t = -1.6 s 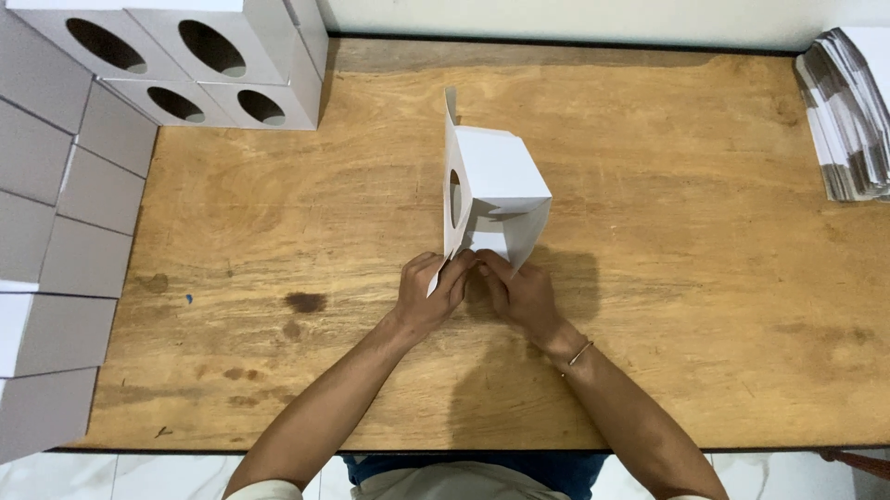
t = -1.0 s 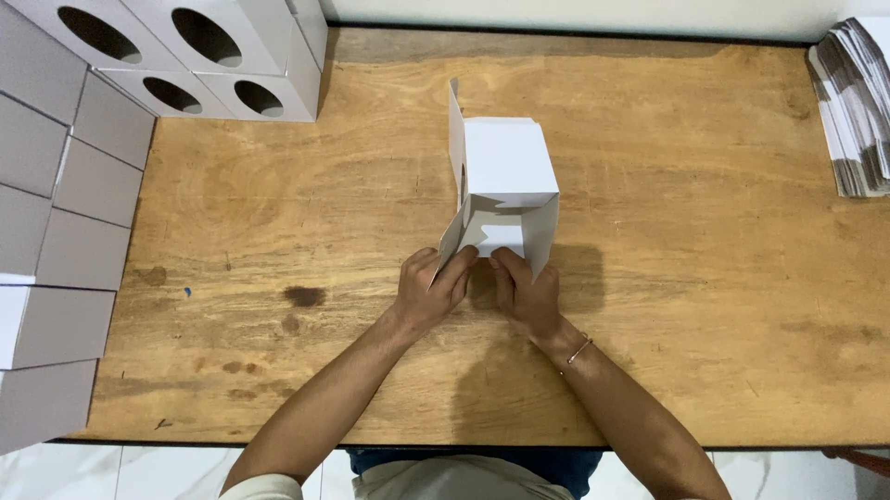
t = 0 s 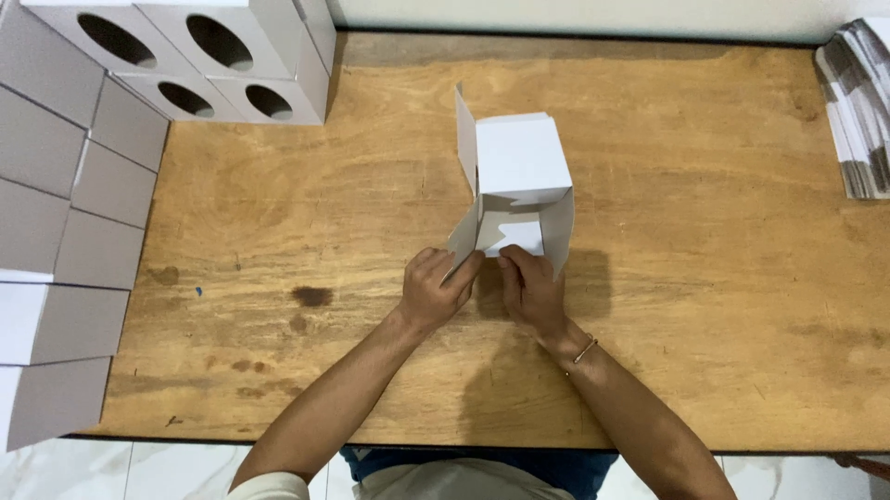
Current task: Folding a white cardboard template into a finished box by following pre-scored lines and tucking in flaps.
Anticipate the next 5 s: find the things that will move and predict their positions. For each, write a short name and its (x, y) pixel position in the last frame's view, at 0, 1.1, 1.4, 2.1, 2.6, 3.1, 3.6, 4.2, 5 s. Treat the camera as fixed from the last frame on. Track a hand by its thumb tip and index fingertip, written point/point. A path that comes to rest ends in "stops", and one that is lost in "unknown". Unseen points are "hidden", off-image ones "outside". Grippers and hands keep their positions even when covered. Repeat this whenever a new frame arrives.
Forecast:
white cardboard box with oval cutout: (516, 185) (521, 194) (524, 193) (509, 188) (507, 184) (490, 188) (484, 192) (482, 191) (502, 191)
left hand: (476, 259)/(480, 258) (474, 259)/(476, 263) (475, 257)/(478, 261) (469, 259)/(476, 258) (466, 256)/(473, 254) (466, 259)/(477, 258) (465, 268)/(483, 262) (465, 271)/(486, 260) (467, 269)/(465, 270)

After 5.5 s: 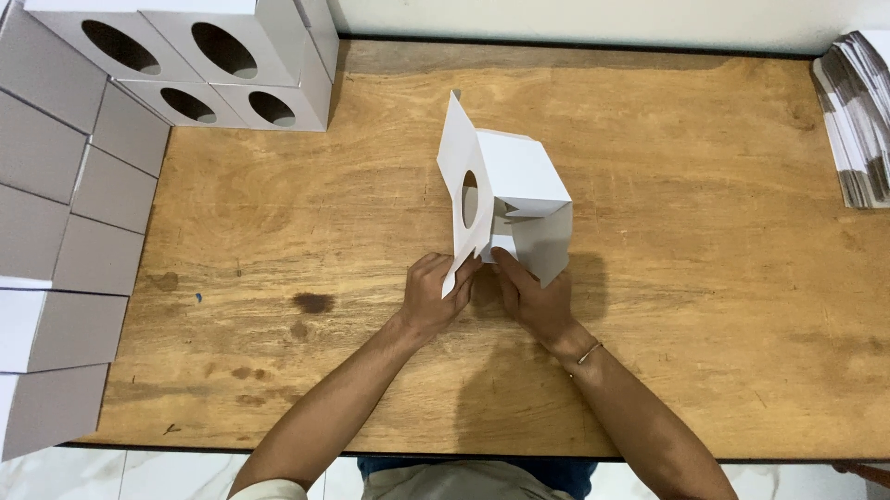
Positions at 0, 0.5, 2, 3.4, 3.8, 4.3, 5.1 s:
white cardboard box with oval cutout: (510, 196) (516, 193) (519, 198) (489, 199) (488, 201) (499, 192) (514, 191)
left hand: (469, 266)/(465, 277) (468, 263)/(474, 261) (472, 269)/(469, 276) (469, 276)/(484, 270) (465, 278)/(486, 272) (466, 263)/(472, 260) (461, 254)/(462, 258)
right hand: (510, 266)/(493, 254) (516, 265)/(502, 256) (500, 262)/(493, 262) (509, 270)/(496, 273) (510, 269)/(503, 273) (517, 260)/(515, 266) (534, 266)/(519, 269)

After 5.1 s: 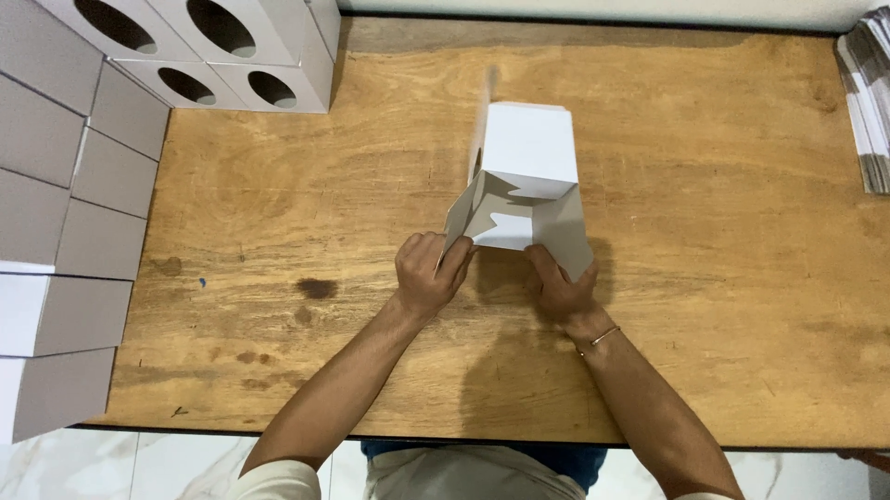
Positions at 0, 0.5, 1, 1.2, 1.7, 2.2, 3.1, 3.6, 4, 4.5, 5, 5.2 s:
white cardboard box with oval cutout: (523, 176) (519, 181) (513, 167) (503, 162) (512, 162) (512, 164) (513, 147) (489, 187) (494, 178) (498, 178) (501, 176) (506, 176)
left hand: (468, 241)/(469, 245) (469, 244)/(470, 251) (471, 237)/(463, 217) (470, 235)/(465, 216) (474, 239)/(474, 221) (476, 240)/(471, 217) (497, 261)/(511, 226) (495, 260)/(483, 231) (471, 238)/(454, 211) (481, 238)/(457, 201) (473, 238)/(474, 230) (465, 233)/(469, 232)
right hand: (543, 254)/(527, 257) (539, 252)/(526, 255) (514, 260)/(507, 255) (513, 251)/(509, 254) (561, 275)/(565, 226) (526, 243)/(535, 235) (504, 244)/(529, 192) (545, 229)/(530, 232) (505, 248)/(518, 229) (518, 237)/(509, 224) (529, 234)/(515, 223) (529, 231)/(519, 225)

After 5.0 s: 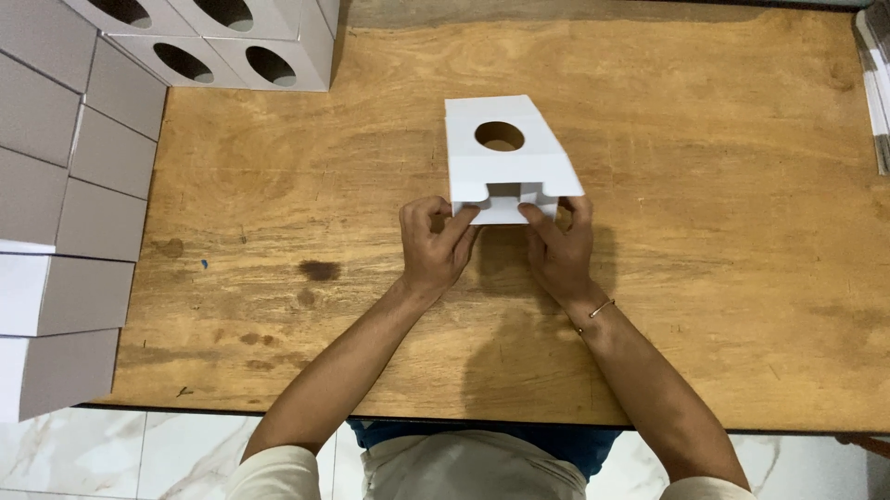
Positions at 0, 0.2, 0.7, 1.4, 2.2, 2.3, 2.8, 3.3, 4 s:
white cardboard box with oval cutout: (505, 157) (510, 157) (522, 162) (523, 161) (520, 165) (520, 166) (524, 162) (526, 164) (510, 164)
left hand: (475, 221)/(477, 212) (467, 216)/(472, 214) (482, 225)/(484, 233) (482, 225)/(482, 239) (485, 231)/(484, 246) (486, 230)/(481, 247) (480, 225)/(483, 241) stops
right hand: (533, 216)/(519, 205) (533, 213)/(523, 207) (530, 217)/(536, 236) (512, 227)/(501, 231) (505, 227)/(497, 232) (504, 229)/(495, 233) (506, 226)/(500, 231) (509, 226)/(503, 239) (516, 226)/(507, 234)

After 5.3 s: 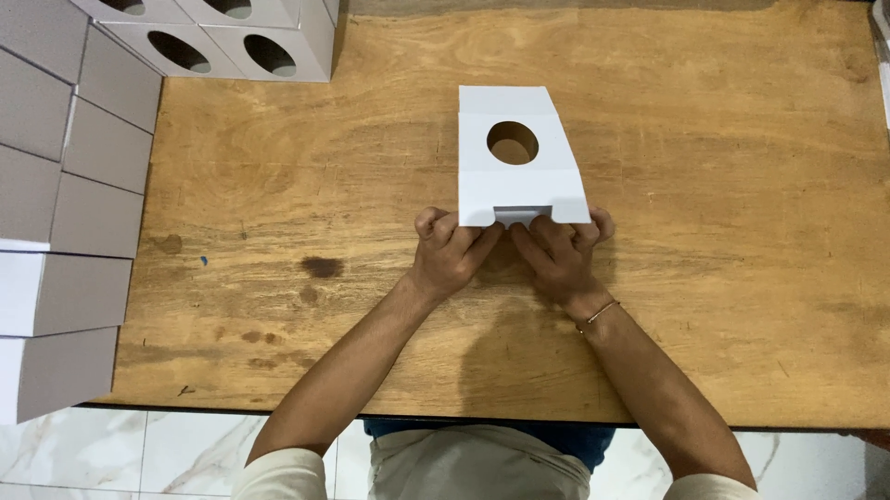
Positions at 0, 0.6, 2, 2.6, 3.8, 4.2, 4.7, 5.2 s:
white cardboard box with oval cutout: (516, 156) (502, 155) (469, 153) (464, 155) (494, 158) (509, 157) (551, 154) (780, 152)
left hand: (496, 223)/(499, 229) (490, 223)/(494, 231) (491, 224)/(494, 234) (493, 227)/(494, 239) (489, 221)/(495, 233) (491, 220)/(488, 235) (512, 208)/(510, 207) (667, 230)/(646, 203)
right hand: (519, 230)/(512, 231) (524, 222)/(520, 230) (517, 226)/(517, 239) (515, 221)/(515, 240) (529, 218)/(527, 230) (532, 224)/(526, 236) (557, 213)/(567, 217) (806, 233)/(797, 220)

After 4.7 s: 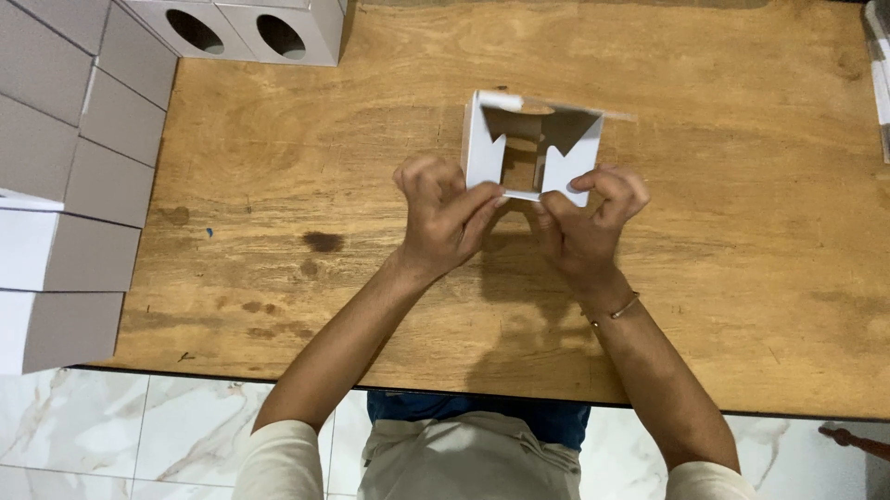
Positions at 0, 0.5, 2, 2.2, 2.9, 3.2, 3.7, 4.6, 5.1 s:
white cardboard box with oval cutout: (533, 146) (694, 98) (713, 120) (722, 117) (715, 110) (717, 102) (645, 93) (589, 88) (556, 77)
left hand: (497, 194)/(496, 194) (607, 162)/(595, 150) (619, 211)/(618, 210) (620, 218)/(612, 202) (593, 206)/(597, 209) (606, 202)/(610, 199) (575, 174)/(583, 171) (575, 156)/(583, 167) (545, 135)/(565, 161)
right hand: (539, 200)/(550, 207) (723, 167)/(721, 163) (658, 202)/(645, 229) (653, 198)/(645, 225) (655, 211)/(646, 228) (641, 203)/(633, 221) (657, 179)/(645, 192) (648, 168)/(639, 181) (628, 157)/(631, 176)

